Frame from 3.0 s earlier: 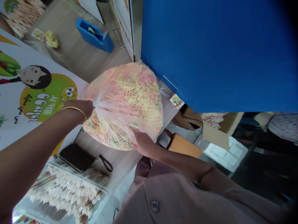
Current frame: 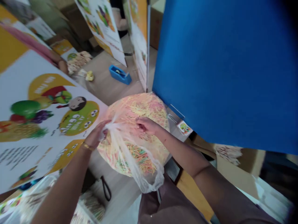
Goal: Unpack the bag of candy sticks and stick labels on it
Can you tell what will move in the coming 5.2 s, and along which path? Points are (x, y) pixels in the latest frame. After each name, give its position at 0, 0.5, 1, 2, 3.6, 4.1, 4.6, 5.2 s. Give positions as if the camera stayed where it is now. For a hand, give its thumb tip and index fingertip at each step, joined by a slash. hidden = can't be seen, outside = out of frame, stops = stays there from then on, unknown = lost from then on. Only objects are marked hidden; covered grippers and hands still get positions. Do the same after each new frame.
clear plastic bag of colorful candy sticks: (134, 134) (129, 138) (128, 138) (126, 138) (128, 140) (132, 135) stops
left hand: (108, 123)/(110, 122) (106, 123)/(109, 126) (108, 125)/(111, 127) (109, 126)/(109, 127) (109, 126)/(110, 125) (105, 131)/(109, 129) (110, 125)/(108, 126) (103, 125)/(102, 129)
right hand: (135, 122)/(138, 124) (107, 121)/(109, 123) (113, 118)/(115, 119) (111, 121)/(112, 122) (106, 125)/(108, 110) (108, 128)/(101, 123) (108, 129)/(108, 131) (109, 131)/(109, 132)

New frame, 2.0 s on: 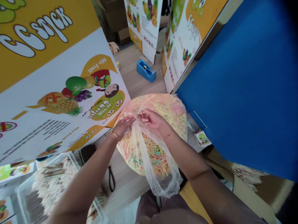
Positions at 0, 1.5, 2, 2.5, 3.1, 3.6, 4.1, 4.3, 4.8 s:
left hand: (137, 119)/(134, 120) (135, 119)/(134, 118) (130, 122)/(134, 121) (136, 118)/(134, 119) (133, 116)/(130, 120) (117, 131)/(114, 138) (116, 119)/(114, 118) (116, 119)/(115, 118) (120, 113)/(121, 116)
right hand: (139, 114)/(140, 115) (139, 117)/(139, 102) (131, 120)/(126, 114) (131, 121)/(129, 123) (130, 123)/(130, 124) unknown

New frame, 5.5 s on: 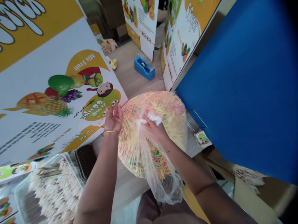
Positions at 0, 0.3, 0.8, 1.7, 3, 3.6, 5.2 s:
left hand: (108, 108)/(115, 105) (143, 121)/(139, 108) (146, 121)/(139, 110) (132, 120)/(130, 120) (133, 124)/(132, 123) (119, 121)/(118, 127) (144, 120)/(144, 113)
right hand: (146, 118)/(145, 120) (143, 114)/(149, 118) (150, 112)/(149, 107) (152, 119)/(147, 116) (128, 125)/(127, 120) (139, 117)/(137, 118) (141, 113)/(143, 115)

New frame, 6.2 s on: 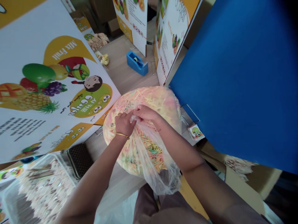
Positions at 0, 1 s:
left hand: (134, 120)/(132, 112) (115, 132)/(109, 123)
right hand: (127, 109)/(129, 110) (139, 115)/(136, 115)

